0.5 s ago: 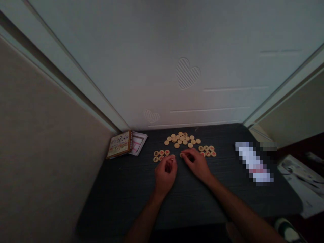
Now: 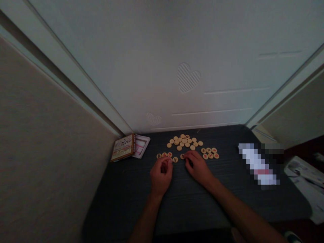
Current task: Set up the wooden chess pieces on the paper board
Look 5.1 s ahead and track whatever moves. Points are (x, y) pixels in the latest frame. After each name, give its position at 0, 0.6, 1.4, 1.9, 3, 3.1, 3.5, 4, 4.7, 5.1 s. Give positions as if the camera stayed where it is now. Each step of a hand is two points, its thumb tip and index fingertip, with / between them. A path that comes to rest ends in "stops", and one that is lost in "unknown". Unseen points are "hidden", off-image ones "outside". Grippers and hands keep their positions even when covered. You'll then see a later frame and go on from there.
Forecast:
round wooden chess piece with dark character: (182, 157) (176, 153) stops
round wooden chess piece with red character: (192, 147) (192, 147) (192, 147) (193, 148) (197, 160) (197, 163) (198, 163) (199, 165) (198, 163) (198, 159)
left hand: (170, 161)/(170, 160) (149, 159)/(150, 159) (149, 159)/(150, 158) (191, 155)/(195, 152) (198, 163)/(201, 160) (200, 166)/(202, 161) (200, 163)/(200, 161) (198, 163)/(203, 163) (199, 162)/(198, 162) (198, 160)/(200, 158)
right hand: (187, 160)/(182, 158) (186, 163)/(177, 154) (185, 162)/(177, 153) (206, 172)/(199, 166) (206, 167)/(201, 161) (204, 168)/(200, 161) (203, 170)/(200, 163) (202, 172)/(199, 163) (204, 168)/(202, 162) (211, 163)/(206, 159)

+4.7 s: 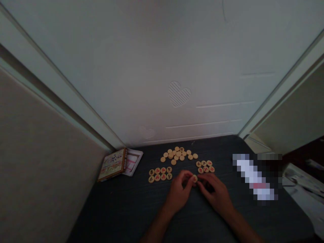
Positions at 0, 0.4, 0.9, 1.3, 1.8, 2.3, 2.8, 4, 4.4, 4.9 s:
round wooden chess piece with red character: (194, 179) (194, 174) (194, 172) stops
round wooden chess piece with red character: (174, 162) (174, 162) (174, 162) (174, 162) (174, 162) (179, 166) (193, 178) (199, 182) (193, 175) (193, 165)
left hand: (195, 179)/(194, 178) (194, 175)/(196, 173) (193, 178)/(195, 173) (194, 176)/(196, 174) (191, 176)/(192, 172) (182, 172)/(183, 169) (195, 182)/(196, 176) (201, 185)/(199, 179) (194, 175)/(193, 174) (192, 165)/(194, 165)
right hand: (201, 185)/(198, 178) (207, 179)/(202, 175) (213, 173)/(210, 167) (212, 172)/(210, 165) (212, 171)/(210, 165) (213, 171)/(211, 165) (209, 184)/(204, 177) (203, 188)/(199, 181) (205, 185)/(201, 177) (208, 184)/(202, 178)

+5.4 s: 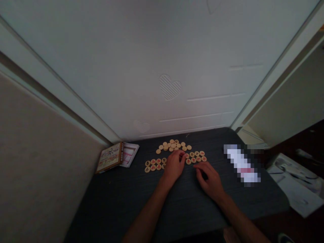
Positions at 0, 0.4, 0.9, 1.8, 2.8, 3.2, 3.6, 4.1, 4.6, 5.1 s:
round wooden chess piece with dark character: hidden hidden (176, 148) (192, 170) (193, 170) (191, 169) (192, 170) (190, 171) (176, 174) (171, 166)
left hand: (185, 156)/(186, 157) (173, 148)/(173, 144) (179, 151)/(178, 147) (190, 170)/(191, 167) (191, 170)/(191, 168) (193, 171)/(190, 168) (190, 168)/(189, 170) (180, 178)/(183, 179) (161, 184)/(164, 182) (160, 183)/(163, 183)
right hand: (199, 171)/(193, 168) (198, 171)/(193, 168) (199, 171)/(193, 168) (193, 175)/(190, 168) (194, 175)/(190, 167) (194, 177)/(190, 167) (193, 176)/(189, 167) (193, 178)/(188, 172) (178, 180)/(175, 178) (173, 171)/(170, 169)

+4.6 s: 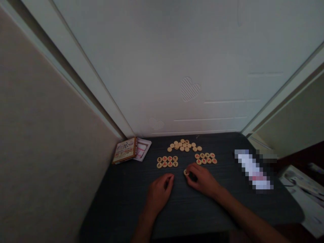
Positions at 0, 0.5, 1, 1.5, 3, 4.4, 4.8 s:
round wooden chess piece with dark character: (186, 172) (181, 164) stops
left hand: (173, 179)/(174, 178) (172, 179)/(174, 179) (171, 171)/(172, 171) (181, 148)/(180, 145) (185, 170)/(185, 163) (186, 170)/(187, 169) (183, 165)/(184, 167)
right hand: (189, 177)/(187, 175) (184, 168)/(181, 166) (186, 167)/(182, 165) (196, 163)/(191, 160) (189, 168)/(185, 164) (187, 169)/(187, 177) (186, 170)/(185, 165)

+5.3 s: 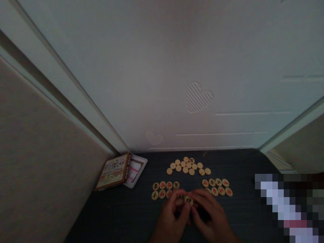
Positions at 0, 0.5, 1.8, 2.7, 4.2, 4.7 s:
round wooden chess piece with dark character: (188, 200) (189, 204) (201, 186) stops
round wooden chess piece with dark character: (170, 171) (170, 171) (170, 171) (170, 171) (170, 170) (196, 198)
left hand: (190, 203)/(189, 199) (185, 197)/(188, 205) (198, 217)/(192, 232) (198, 217)/(192, 229) (173, 174)/(171, 168) (199, 202)/(197, 194)
right hand: (195, 210)/(189, 197) (192, 212)/(186, 198) (205, 193)/(198, 183) (200, 189)/(198, 187) (215, 179)/(213, 178) (206, 197)/(202, 191)

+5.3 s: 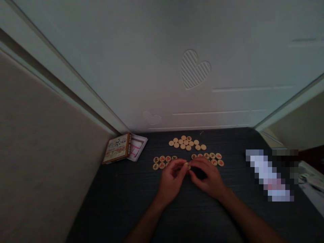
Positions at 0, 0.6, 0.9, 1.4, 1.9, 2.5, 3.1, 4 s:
round wooden chess piece with dark character: (188, 166) (186, 168) (187, 168) (190, 168) (190, 168) (190, 168) (191, 170) (199, 183)
left hand: (188, 166)/(187, 164) (191, 172)/(184, 168) (191, 170)/(186, 169) (188, 168)/(186, 167) (188, 169)/(188, 167) (191, 172)/(191, 166) (192, 174)/(193, 170) (202, 186)/(205, 182)
right hand: (192, 172)/(189, 166) (190, 175)/(184, 168) (190, 175)/(185, 166) (191, 173)/(184, 162) (193, 170)/(186, 161) (194, 169)/(192, 168) (194, 171)/(196, 172) (214, 153)/(210, 151)

